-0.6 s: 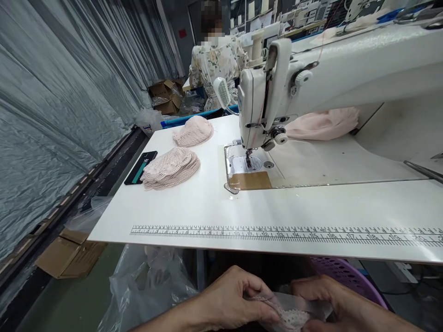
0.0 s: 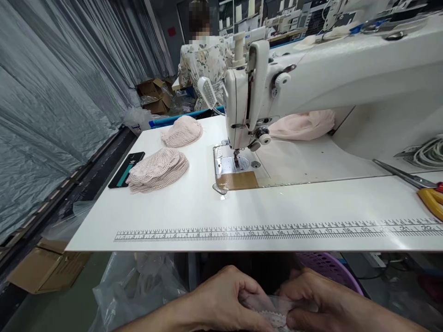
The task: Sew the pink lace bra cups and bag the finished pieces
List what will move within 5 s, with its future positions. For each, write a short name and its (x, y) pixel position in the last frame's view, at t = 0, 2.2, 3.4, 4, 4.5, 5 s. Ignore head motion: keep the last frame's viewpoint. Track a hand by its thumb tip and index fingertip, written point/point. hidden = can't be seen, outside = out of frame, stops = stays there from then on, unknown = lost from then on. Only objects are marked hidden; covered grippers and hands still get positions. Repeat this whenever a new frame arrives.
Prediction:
pink lace bra cup with sheer mesh lining: (271, 314) (280, 325) (281, 318) (278, 315) (278, 300) (281, 296)
left hand: outside/(274, 318) outside outside/(264, 325) outside/(277, 314) (273, 325)/(267, 294) (285, 319)/(269, 301)
right hand: (291, 317)/outside (297, 325)/outside outside outside (295, 326)/outside (298, 317)/(304, 322)

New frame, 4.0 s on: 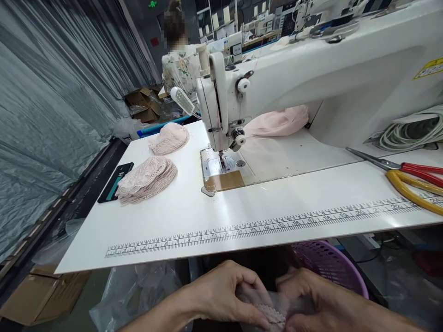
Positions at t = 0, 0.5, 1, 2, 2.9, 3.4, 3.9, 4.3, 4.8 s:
pink lace bra cup with sheer mesh lining: (270, 313) (270, 297) (273, 293) (274, 302) (272, 310) (264, 314) (270, 318) (264, 320) (262, 314)
left hand: outside/(270, 312) (266, 324)/(260, 292) (276, 315)/(263, 299) (270, 310)/(268, 307) outside/(268, 313) (253, 326)/(252, 315) outside/(274, 329) outside/(261, 328) outside/(259, 320)
right hand: outside/(294, 331) (284, 321)/(303, 328) (289, 312)/(296, 316) (288, 323)/(298, 322) (300, 329)/(279, 311) outside/(279, 324) outside outside (267, 310)/(279, 321)

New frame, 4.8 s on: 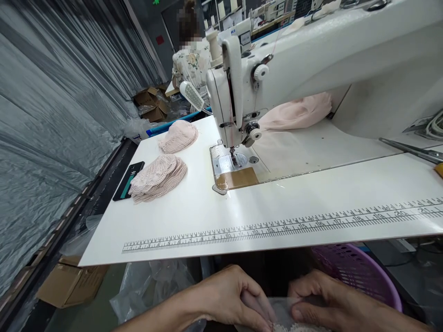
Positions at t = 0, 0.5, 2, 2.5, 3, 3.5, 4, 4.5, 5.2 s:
pink lace bra cup with sheer mesh lining: (283, 319) (288, 324) (247, 290) (258, 289) (298, 311) (308, 324) outside (281, 320) (283, 331)
left hand: outside/(280, 324) (285, 319)/(285, 317) (232, 280)/(232, 293) (237, 296)/(236, 310) (272, 325)/outside outside outside/(281, 329) outside/(277, 320) outside/(282, 331)
right hand: (289, 315)/(302, 327) (297, 317)/(312, 326) unknown

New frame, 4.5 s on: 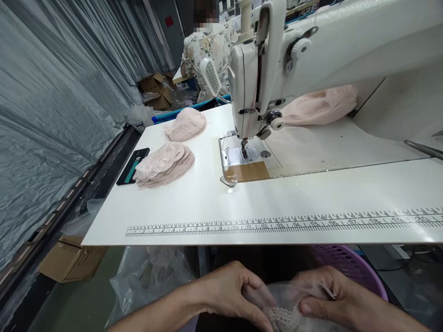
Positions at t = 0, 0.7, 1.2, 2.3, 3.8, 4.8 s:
pink lace bra cup with sheer mesh lining: (284, 312) (286, 323) (284, 320) (283, 307) (288, 307) (282, 314)
left hand: outside/(278, 311) outside/(283, 322) outside/(271, 320) (274, 326)/(266, 303) (280, 326)/(280, 308) outside/(278, 321)
right hand: (297, 311)/(290, 311) (283, 317)/(291, 328) (292, 323)/outside (304, 327)/outside (305, 331)/outside outside/(290, 328)

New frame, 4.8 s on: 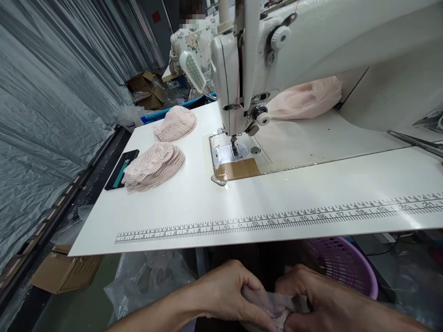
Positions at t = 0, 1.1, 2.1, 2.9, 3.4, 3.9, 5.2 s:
pink lace bra cup with sheer mesh lining: (276, 312) (283, 309) (273, 297) (272, 297) (269, 291) (271, 299) (268, 294)
left hand: outside/(272, 319) outside/(277, 324) (259, 327)/(245, 308) (247, 330)/(238, 318) (250, 326)/(239, 319) outside (248, 322)/(239, 314)
right hand: (289, 331)/(284, 324) outside/(300, 326) (293, 309)/(279, 297) (288, 301)/(301, 315) (288, 293)/(275, 258) (285, 307)/(282, 289) (278, 288)/(292, 291)

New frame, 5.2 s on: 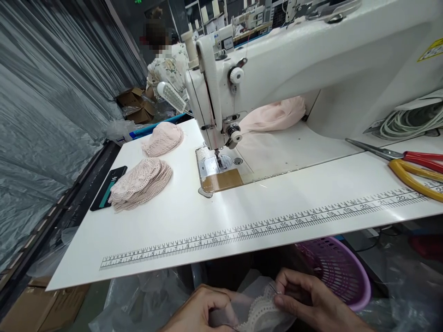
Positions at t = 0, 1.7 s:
pink lace bra cup with sheer mesh lining: (259, 307) (268, 301)
left hand: outside outside/(239, 328)
right hand: (267, 299)/(281, 300) (278, 295)/(270, 294)

